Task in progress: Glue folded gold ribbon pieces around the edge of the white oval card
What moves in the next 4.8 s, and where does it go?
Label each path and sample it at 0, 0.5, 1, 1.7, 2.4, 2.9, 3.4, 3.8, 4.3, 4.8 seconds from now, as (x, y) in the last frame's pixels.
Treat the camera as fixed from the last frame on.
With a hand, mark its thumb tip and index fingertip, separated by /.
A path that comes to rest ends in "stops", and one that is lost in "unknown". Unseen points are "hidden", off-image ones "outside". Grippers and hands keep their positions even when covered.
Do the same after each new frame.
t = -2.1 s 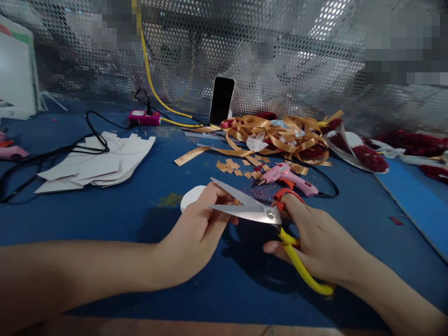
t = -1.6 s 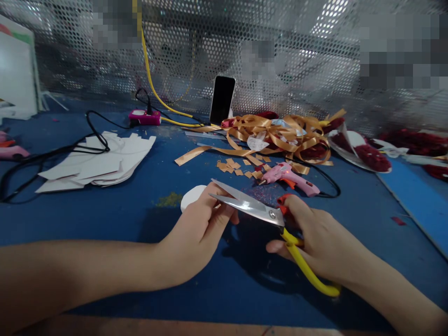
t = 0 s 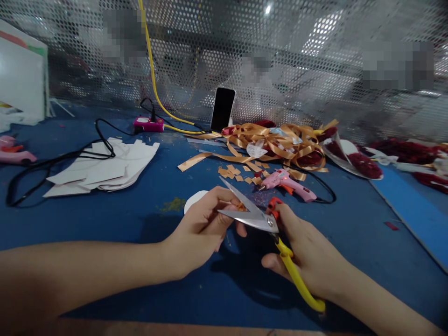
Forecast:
scissors with red and yellow handles: (271, 224) (271, 225) (271, 224) (298, 213) (229, 154) (215, 155) stops
small folded gold ribbon piece: (241, 207) (240, 206) (241, 207) (244, 208) (271, 253) (270, 279) (207, 201) (204, 241) (213, 244) (245, 262)
white oval card with gold trim: (196, 202) (196, 202) (196, 202) (196, 202) (196, 202) (196, 202) (196, 202) (221, 222) (230, 227) (240, 231)
pink hot glue gun: (285, 182) (285, 182) (285, 182) (285, 182) (285, 182) (285, 182) (282, 180) (288, 183) (295, 170) (282, 180)
left hand: (238, 205)/(237, 213) (237, 205)/(238, 213) (238, 204)/(236, 213) (240, 204)/(241, 210) (263, 248)/(265, 254) (264, 267)/(268, 276) (208, 198)/(203, 206) (204, 236)/(195, 245) (210, 242)/(207, 247) (235, 260)/(239, 262)
right hand: (259, 254)/(267, 216) (257, 254)/(266, 220) (258, 250)/(273, 223) (278, 233)/(282, 212) (242, 157)/(232, 145) (251, 137)/(252, 143) (288, 183)/(293, 184) (292, 190)/(302, 193) (295, 181)/(303, 185) (279, 195)/(295, 191)

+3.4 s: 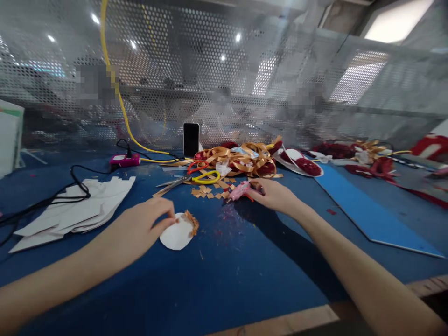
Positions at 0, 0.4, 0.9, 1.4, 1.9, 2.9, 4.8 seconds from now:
small folded gold ribbon piece: (177, 220) (177, 257) (184, 257) (211, 265) (196, 230) hidden hidden
white oval card with gold trim: (178, 231) (187, 236) (195, 239) (205, 240) (204, 239) (210, 241) (210, 241)
pink hot glue gun: (243, 190) (247, 192) (248, 181) (240, 191) (236, 200) stops
left hand: (177, 218)/(175, 225) (175, 252)/(170, 264) (180, 255)/(180, 261) (200, 265)/(207, 268) (191, 229)/(193, 237) (192, 253)/(199, 255) (194, 254)/(205, 252)
right hand: (248, 192)/(254, 192) (252, 197)/(260, 198) (251, 190)/(259, 191) (241, 203)/(252, 198) (240, 211)/(247, 205) (238, 211)/(246, 205) (240, 207)/(245, 204)

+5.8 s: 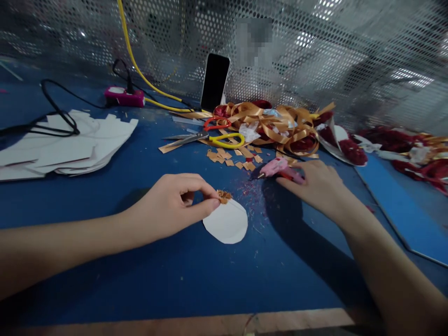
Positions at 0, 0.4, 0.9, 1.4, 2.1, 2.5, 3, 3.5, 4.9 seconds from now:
small folded gold ribbon piece: (223, 200) (230, 206) (238, 202) (235, 196) (232, 196) (231, 196) (231, 197) (231, 198) hidden
left hand: (216, 202)/(217, 206) (223, 206)/(225, 212) (221, 210)/(225, 204) (210, 211)/(231, 192) (211, 211)/(224, 196) (212, 211)/(224, 196) (213, 212)/(217, 190) (215, 214)/(215, 192) (219, 222)/(215, 227)
right hand: (279, 174)/(288, 164) (237, 215)/(238, 212) (247, 202)/(243, 205) (241, 198)/(240, 199) (238, 199)/(236, 200) (239, 199)/(235, 198) (239, 202)/(233, 199) (240, 201)/(237, 200) (241, 213)/(245, 222)

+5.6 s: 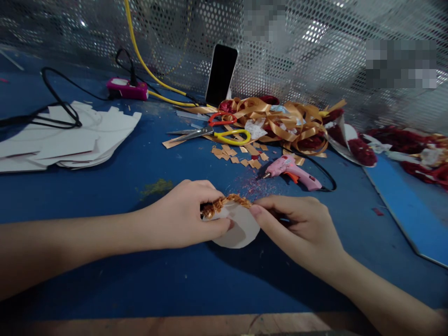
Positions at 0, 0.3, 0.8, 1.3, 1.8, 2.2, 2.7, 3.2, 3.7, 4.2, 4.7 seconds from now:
white oval card with gold trim: (234, 224) (233, 224) (234, 211) (233, 214) (236, 207) (236, 208) (236, 207) (235, 209) (231, 209) (221, 207) (226, 221)
left hand: (226, 222)/(220, 227) (228, 223)/(216, 226) (228, 188)/(226, 182) (229, 204)/(238, 183) (229, 205)/(231, 183) (224, 203)/(225, 198) (224, 202)/(227, 197) (229, 197)/(223, 197) (226, 200)/(225, 194) (216, 199)/(221, 182) (226, 206)/(229, 193)
right hand: (251, 207)/(253, 227) (248, 209)/(251, 226) (247, 201)/(250, 220) (246, 203)/(251, 224) (253, 200)/(249, 203) (255, 201)/(255, 189) (258, 199)/(260, 190) (263, 194)/(260, 192) (267, 188)/(267, 188) (302, 159)/(301, 178) (269, 164)/(257, 161)

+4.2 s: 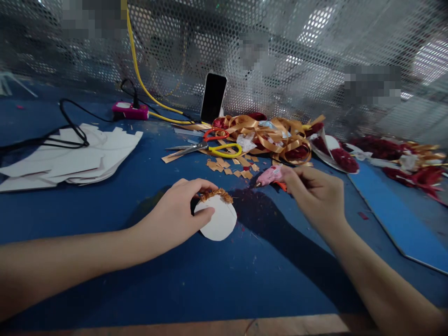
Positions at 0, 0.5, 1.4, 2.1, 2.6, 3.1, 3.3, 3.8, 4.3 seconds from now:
scissors with red and yellow handles: (204, 147) (204, 147) (207, 132) (303, 139) (264, 194) (258, 199) (258, 200) (259, 199) (265, 183)
white oval card with gold trim: (216, 216) (220, 228) (218, 220) (220, 209) (221, 200) (220, 202) (220, 202) (221, 202) (217, 219)
left hand: (211, 208)/(215, 192) (220, 214)/(222, 202) (222, 209)/(219, 210) (218, 192)/(217, 193) (212, 191)/(220, 180) (210, 196)/(225, 189) (211, 195)/(223, 193) (213, 192)/(223, 191) (217, 211)/(220, 185)
right hand: (282, 169)/(284, 186) (257, 174)/(247, 172) (211, 137)/(212, 123) (269, 166)/(287, 155) (260, 207)/(274, 193) (251, 215)/(269, 197) (254, 214)/(272, 201) (252, 215)/(271, 204) (255, 200)/(273, 189)

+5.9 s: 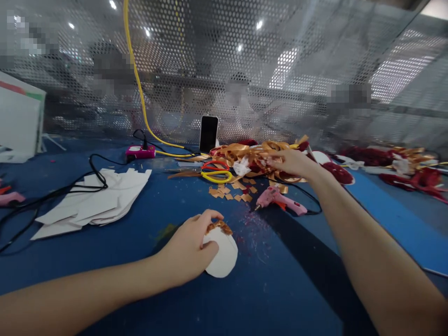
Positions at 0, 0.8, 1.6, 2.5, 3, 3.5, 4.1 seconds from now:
red and gold ribbon ornament: (263, 163) (268, 158) (205, 190) (212, 197) (213, 188) (205, 196) (205, 190)
left hand: (208, 243)/(222, 221) (208, 244)/(222, 221) (200, 192)/(204, 181) (192, 186)/(193, 185) (204, 193)/(195, 180) (207, 200)/(200, 188) (204, 195)/(202, 187)
right hand: (270, 161)/(268, 160) (276, 151)/(274, 154) (213, 182)/(209, 171) (213, 183)/(219, 189) (218, 177)/(221, 178) (210, 182)/(212, 183) (207, 184)/(212, 188)

